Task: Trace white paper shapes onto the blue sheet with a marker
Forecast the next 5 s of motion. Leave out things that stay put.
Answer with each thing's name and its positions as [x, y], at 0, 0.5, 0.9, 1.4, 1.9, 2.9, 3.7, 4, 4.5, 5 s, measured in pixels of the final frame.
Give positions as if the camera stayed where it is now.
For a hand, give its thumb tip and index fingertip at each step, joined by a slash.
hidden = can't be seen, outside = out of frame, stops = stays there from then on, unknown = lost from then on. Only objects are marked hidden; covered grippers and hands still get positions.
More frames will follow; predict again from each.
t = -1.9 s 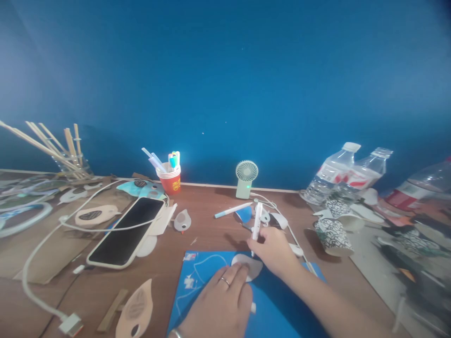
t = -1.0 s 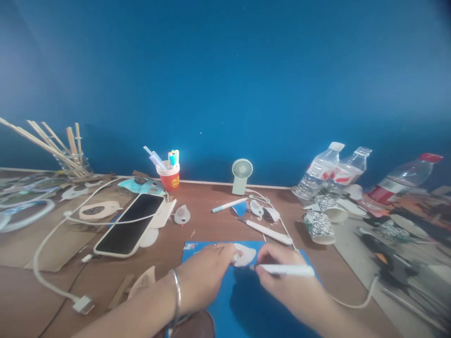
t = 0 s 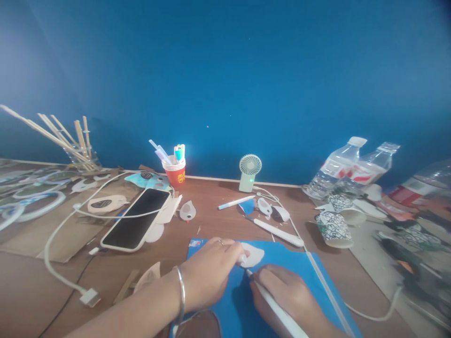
white acrylic marker: [278, 308] [282, 309] [282, 306] [289, 304] [292, 301] [300, 264] [299, 262] [302, 255] [303, 251] [297, 246]
left hand: [219, 270]/[246, 262] [220, 272]/[248, 263] [220, 272]/[247, 263] [220, 271]/[249, 263] [220, 271]/[247, 263] [228, 269]/[247, 271] [227, 268]/[248, 269] [226, 269]/[250, 267] [227, 264]/[253, 259] [218, 270]/[254, 256]
right hand: [262, 280]/[264, 297] [262, 278]/[267, 297] [262, 279]/[269, 298] [265, 276]/[273, 295] [266, 274]/[275, 291] [276, 259]/[286, 272] [275, 255]/[282, 268] [277, 249]/[285, 260] [278, 242]/[285, 253] [276, 242]/[283, 250]

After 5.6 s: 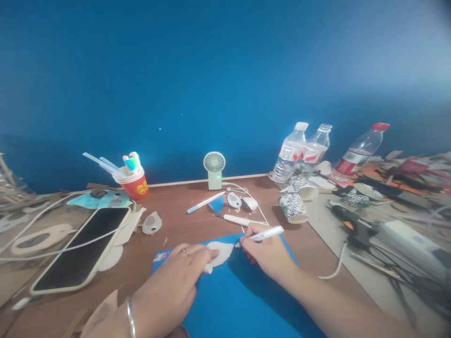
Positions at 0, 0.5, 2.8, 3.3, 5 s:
white acrylic marker: [261, 236] [256, 230] [259, 222] [257, 224] [186, 276]
small white marker cap: [208, 269] [211, 275] [241, 270] hidden hidden
left hand: [184, 280]/[220, 253] [187, 282]/[220, 258] [234, 295]/[234, 269] [254, 284]/[243, 262] unknown
right hand: [244, 239]/[249, 243] [239, 233]/[243, 236] [243, 223]/[248, 229] [238, 229]/[239, 226] [197, 278]/[204, 284]

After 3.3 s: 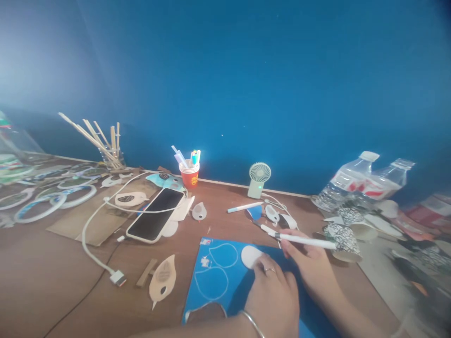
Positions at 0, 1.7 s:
white acrylic marker: [303, 240] [232, 262]
right hand: [282, 239]/[281, 236] [241, 268]/[247, 275]

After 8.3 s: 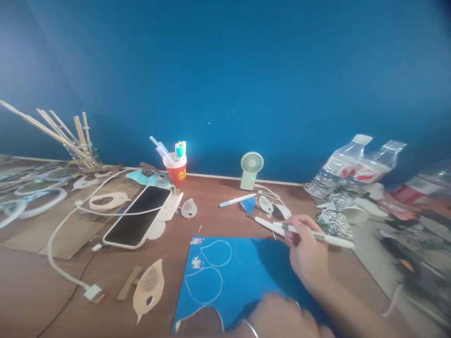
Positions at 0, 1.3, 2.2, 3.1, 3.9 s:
white acrylic marker: [314, 235] [316, 249] outside [303, 259] [298, 286]
blue sheet: [257, 285] [258, 293] [286, 292] [286, 297] [276, 264]
small white marker cap: hidden [228, 237] [192, 195] [230, 236] [234, 242]
right hand: [291, 221]/[294, 229] [287, 240]/[290, 248] [390, 232]/[380, 231] [273, 254]/[276, 260] [264, 268]/[267, 280]

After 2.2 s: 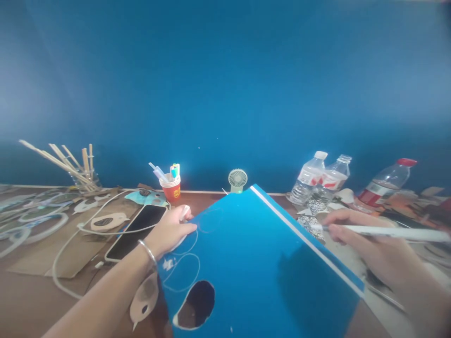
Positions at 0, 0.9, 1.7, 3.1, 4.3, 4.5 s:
white acrylic marker: [388, 232] [278, 257] [273, 280] [278, 262] [278, 254] [279, 247]
blue sheet: [254, 277] [259, 286] [252, 260] stops
small white marker cap: [185, 210] [220, 245] [224, 250] stops
left hand: [194, 225]/[188, 223] [220, 253]/[215, 259] stops
right hand: [328, 226]/[324, 227] [254, 257]/[258, 261] [248, 269]/[251, 280] [252, 256]/[257, 269] [254, 248]/[260, 260] [255, 242]/[260, 252]

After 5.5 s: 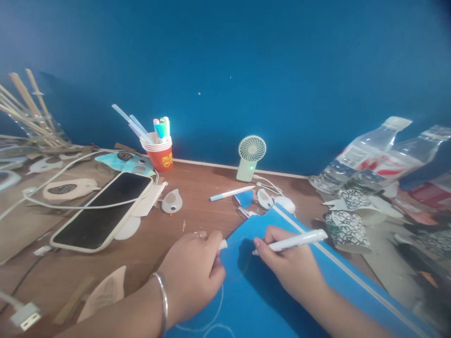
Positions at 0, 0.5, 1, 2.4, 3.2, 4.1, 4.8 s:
white acrylic marker: [291, 242] [288, 237] [288, 235] [269, 255] [268, 265] [267, 264] [274, 269]
small white marker cap: [223, 245] [222, 245] [222, 245] [214, 238] stops
left hand: [214, 258]/[215, 261] [212, 258]/[215, 261] [210, 259]/[214, 260] [207, 244]/[205, 254] stops
right hand: [258, 239]/[278, 255] [257, 233]/[273, 250] [257, 230]/[270, 247] [239, 260]/[245, 262] [236, 261]/[243, 273] [237, 258]/[241, 270] [240, 256]/[243, 265]

